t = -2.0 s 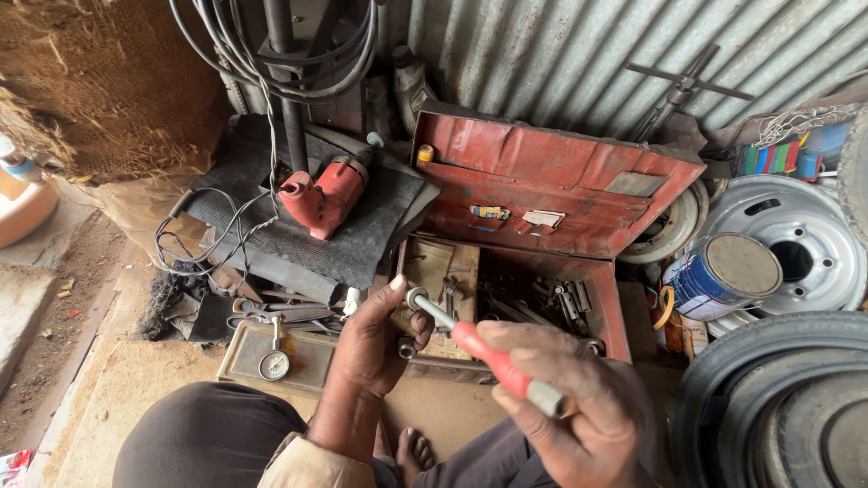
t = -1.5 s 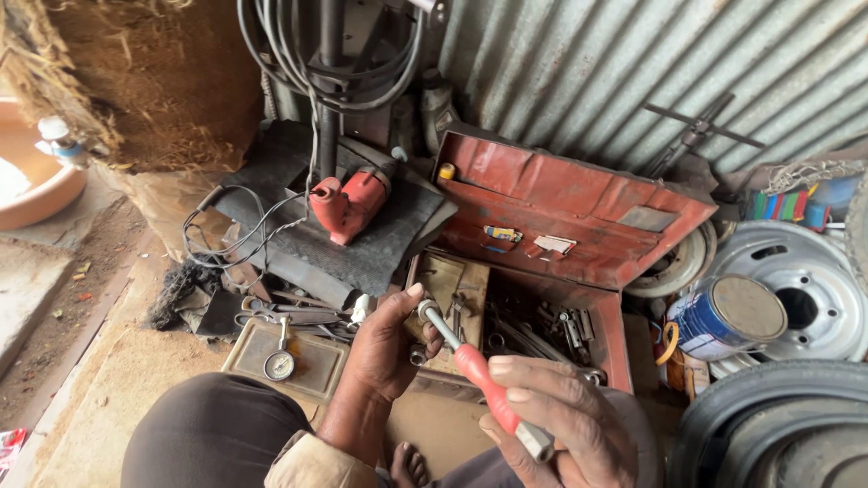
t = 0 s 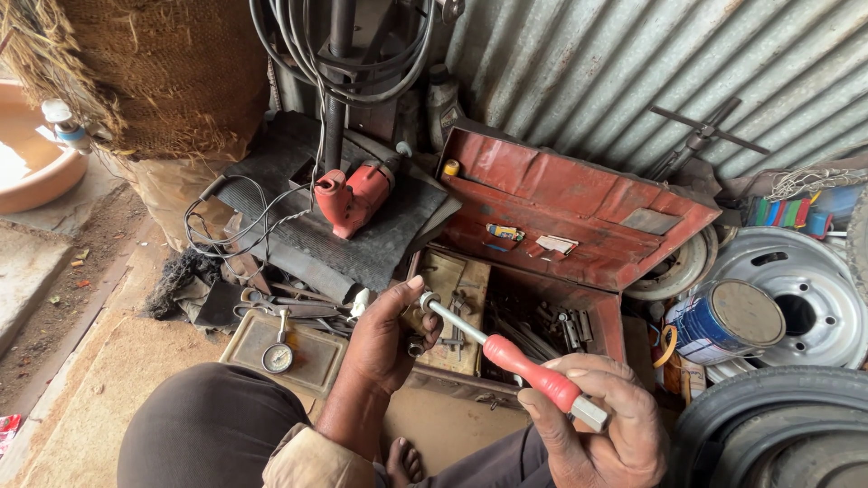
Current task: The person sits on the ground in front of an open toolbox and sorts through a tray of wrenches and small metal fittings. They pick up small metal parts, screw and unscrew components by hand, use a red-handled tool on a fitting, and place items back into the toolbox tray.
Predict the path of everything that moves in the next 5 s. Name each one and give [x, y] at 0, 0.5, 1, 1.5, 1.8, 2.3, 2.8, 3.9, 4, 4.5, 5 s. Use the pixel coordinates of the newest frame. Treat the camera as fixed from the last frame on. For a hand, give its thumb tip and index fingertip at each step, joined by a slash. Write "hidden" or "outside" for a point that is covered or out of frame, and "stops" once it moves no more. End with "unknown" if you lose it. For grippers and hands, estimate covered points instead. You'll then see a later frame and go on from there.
red-handled screwdriver tool: [507, 355] [517, 351] [509, 343] [570, 330] [564, 329] [556, 333] [538, 333] [510, 305] [504, 308] [490, 317] [489, 316]
brass and steel valve fitting: [418, 319] [419, 319] [418, 318] [415, 300] [417, 303] [423, 305] [421, 321] [418, 308] stops
left hand: [415, 282]/[420, 294] [414, 281]/[421, 295] [415, 280]/[424, 296] [398, 261]/[418, 278] [398, 265]/[425, 275] [404, 268]/[429, 277] [409, 280]/[427, 291] [414, 275]/[427, 282] [414, 276]/[427, 276] [417, 281]/[428, 272] [413, 277]/[425, 261]
right hand: [531, 391]/[571, 379] [540, 383]/[589, 364] [537, 381]/[569, 355] [601, 345]/[623, 332] [598, 349]/[616, 333] [590, 348]/[602, 332] [580, 357]/[595, 331] [570, 334]/[580, 312] [566, 336]/[569, 315] [541, 348]/[539, 331] [541, 347]/[532, 332]

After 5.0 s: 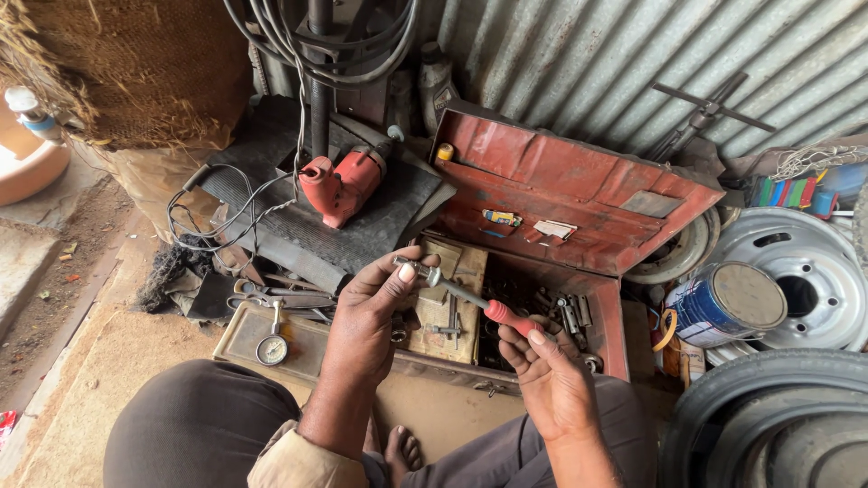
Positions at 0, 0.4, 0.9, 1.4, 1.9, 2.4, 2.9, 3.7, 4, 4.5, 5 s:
red-handled screwdriver tool: [486, 305] [486, 305] [482, 308] [481, 320] [490, 340] [461, 343] [442, 353] [430, 355] [431, 357] [430, 358] [437, 347]
brass and steel valve fitting: [408, 302] [408, 302] [412, 296] [415, 301] [383, 319] [441, 354] [429, 353] [418, 357] [419, 359] [417, 360] [425, 349]
left hand: [405, 268]/[419, 252] [405, 266]/[419, 249] [411, 264]/[425, 246] [416, 267]/[424, 263] [376, 287]/[384, 294] [444, 324]/[453, 340] [431, 317]/[442, 337] [420, 325]/[425, 338] [422, 325]/[428, 345] [419, 323]/[424, 344] [428, 312]/[434, 334]
right hand: [538, 335]/[529, 320] [550, 328]/[524, 326] [546, 328]/[501, 327] [537, 348]/[504, 349] [513, 364]/[506, 358] [480, 367]/[478, 359] [493, 372]/[490, 365] [534, 325]/[530, 317] [534, 328]/[528, 318] [533, 326]/[529, 324] [544, 305]/[535, 301]

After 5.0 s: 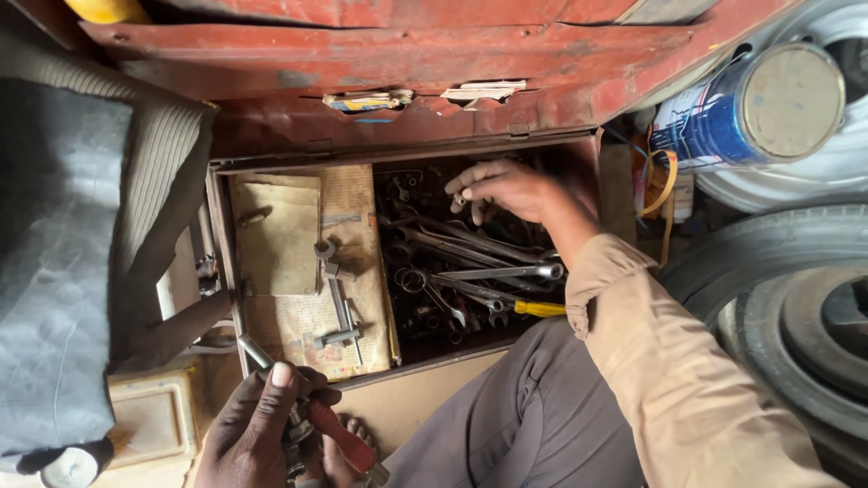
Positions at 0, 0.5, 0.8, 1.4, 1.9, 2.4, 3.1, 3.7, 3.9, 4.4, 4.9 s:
red-handled screwdriver tool: [319, 413] [321, 432] [337, 366] [353, 357] [350, 360] [351, 358] [350, 363] stops
small metal nut fitting: [458, 201] [462, 193] [477, 198] [497, 188] [522, 168] [528, 160] hidden hidden hidden hidden hidden
left hand: [275, 366]/[307, 381] [299, 375]/[321, 388] [374, 382]/[349, 395] [379, 374]/[359, 389] [375, 377]/[355, 392] [382, 381]/[358, 394] stops
right hand: [467, 194]/[452, 190] [480, 189]/[465, 182] [493, 200]/[468, 188] [515, 189]/[497, 172] [545, 172]/[526, 151] [552, 154]/[539, 151] [542, 148]/[537, 145] [487, 189]/[481, 175] [481, 208]/[479, 176] [504, 238]/[496, 221] [499, 192]/[496, 186]

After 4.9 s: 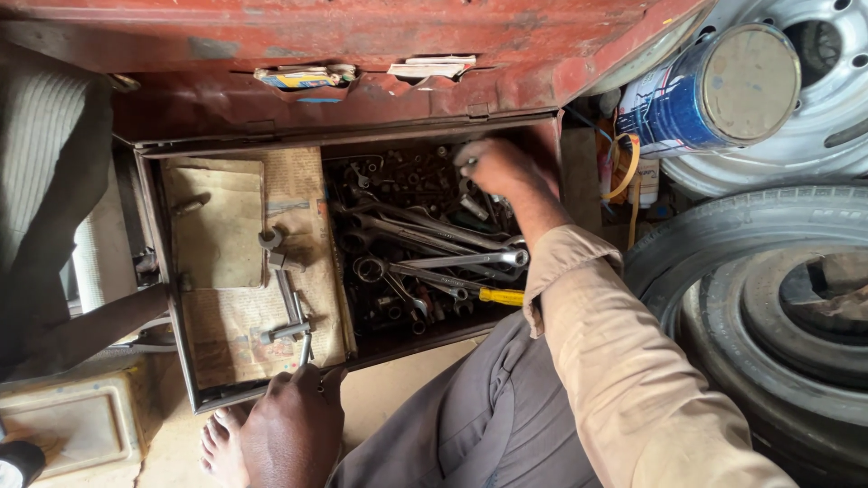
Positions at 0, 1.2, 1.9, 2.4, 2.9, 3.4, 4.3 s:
right hand: [464, 170]/[462, 163] [490, 162]/[497, 162] [488, 187]/[480, 147] [489, 163]/[477, 145] [469, 155]/[468, 152] [460, 152]/[470, 147] [459, 164]/[465, 152]

